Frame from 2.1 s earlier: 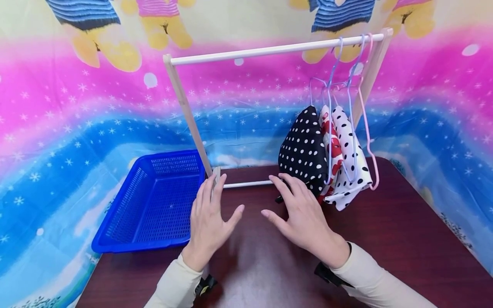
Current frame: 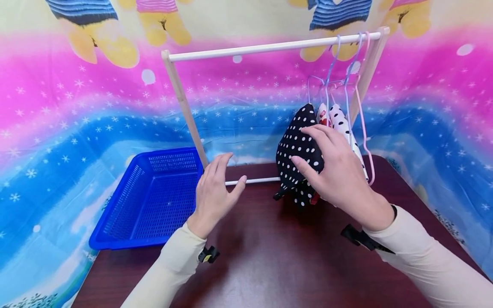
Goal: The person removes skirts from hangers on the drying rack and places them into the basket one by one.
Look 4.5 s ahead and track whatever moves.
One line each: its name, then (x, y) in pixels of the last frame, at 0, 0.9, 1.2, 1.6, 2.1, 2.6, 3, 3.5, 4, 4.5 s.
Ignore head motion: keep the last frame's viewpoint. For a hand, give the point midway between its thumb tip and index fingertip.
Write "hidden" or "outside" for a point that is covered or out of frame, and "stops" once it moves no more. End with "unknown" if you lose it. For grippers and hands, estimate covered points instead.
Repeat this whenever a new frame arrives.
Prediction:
black polka-dot skirt: (297, 149) (297, 149) (297, 149) (312, 155) (307, 160) (305, 162) (305, 161) (307, 159) (305, 159) (301, 158)
light blue wire hanger: (326, 84) (326, 84) (326, 84) (331, 84) (326, 84) (321, 86) (319, 85) (319, 86) (316, 86) (312, 86)
left hand: (241, 165) (252, 166) (254, 167) (254, 169) (254, 173) (256, 173) (261, 171) (264, 172) (265, 174) (263, 177)
right hand: (301, 144) (319, 133) (326, 127) (337, 122) (344, 119) (340, 122) (337, 125) (339, 128) (340, 133) (334, 133)

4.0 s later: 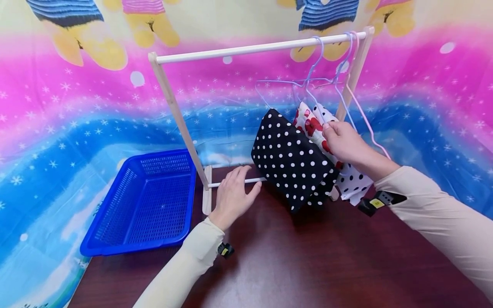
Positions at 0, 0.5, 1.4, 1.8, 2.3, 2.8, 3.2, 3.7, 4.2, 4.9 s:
black polka-dot skirt: (292, 160) (290, 159) (285, 159) (281, 160) (277, 161) (270, 162) (265, 162) (260, 163) (257, 163) (254, 163)
light blue wire hanger: (305, 86) (301, 86) (292, 86) (287, 87) (282, 87) (275, 87) (268, 88) (261, 90) (257, 90) (255, 90)
left hand: (258, 174) (256, 176) (258, 183) (258, 183) (257, 185) (255, 185) (250, 182) (242, 180) (240, 186) (235, 185)
right hand: (330, 132) (324, 132) (316, 133) (311, 132) (307, 133) (302, 134) (296, 134) (290, 136) (286, 136) (281, 137)

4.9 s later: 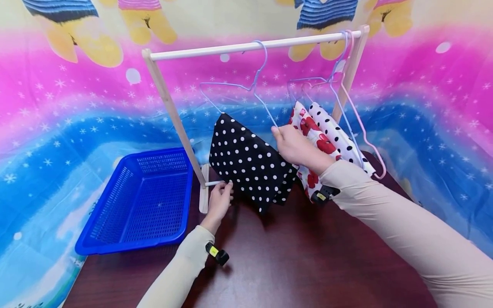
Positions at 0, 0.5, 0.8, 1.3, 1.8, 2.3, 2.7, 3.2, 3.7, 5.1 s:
black polka-dot skirt: (251, 162) (247, 162) (247, 162) (247, 162) (246, 162) (245, 164) stops
left hand: (232, 184) (232, 179) (232, 179) (235, 176) (233, 180) (229, 183) (221, 182) (216, 175) (222, 172) (223, 175)

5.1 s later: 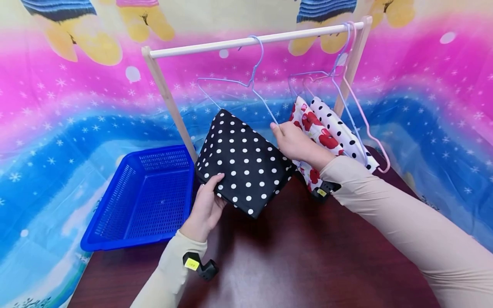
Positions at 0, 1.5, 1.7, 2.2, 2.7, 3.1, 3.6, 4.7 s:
left hand: (225, 171) (238, 175) (239, 176) (236, 174) (229, 170) (227, 168) (223, 167) (225, 175)
right hand: (279, 134) (276, 136) (275, 135) (278, 134) (279, 129) (280, 125) (281, 126) (286, 125)

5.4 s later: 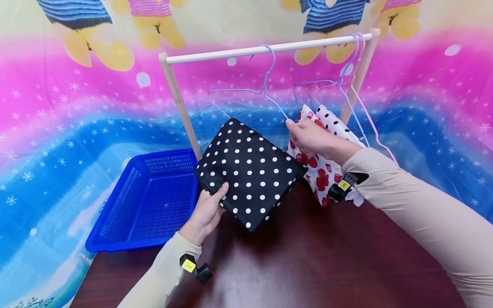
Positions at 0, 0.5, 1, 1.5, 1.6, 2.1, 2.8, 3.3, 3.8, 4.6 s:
black polka-dot skirt: (249, 173) (249, 174) (249, 176) (248, 177) (248, 177) (245, 178) (242, 178) stops
light blue wire hanger: (263, 92) (266, 92) (269, 91) (271, 90) (271, 90) (271, 90) (272, 90) (274, 90) stops
left hand: (229, 181) (229, 184) (230, 187) (229, 191) (228, 191) (226, 191) (223, 193) (224, 195) (220, 193) (219, 197)
right hand: (294, 131) (298, 130) (302, 129) (302, 130) (302, 130) (304, 129) (305, 129) (307, 128) (311, 127) (313, 127)

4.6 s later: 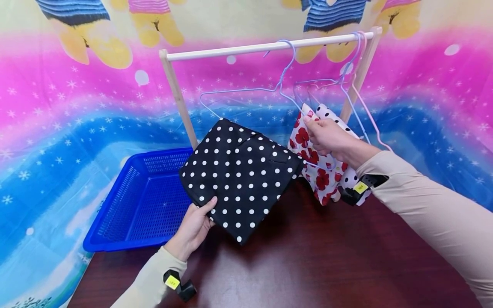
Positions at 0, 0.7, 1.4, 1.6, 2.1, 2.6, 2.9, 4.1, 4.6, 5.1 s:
black polka-dot skirt: (239, 179) (242, 180) (245, 177) (246, 177) (244, 176) (242, 176) (239, 176) (234, 177) (232, 177) (229, 176)
left hand: (219, 197) (220, 199) (216, 191) (212, 185) (211, 189) (207, 189) (203, 190) (191, 197) (180, 194) (173, 192)

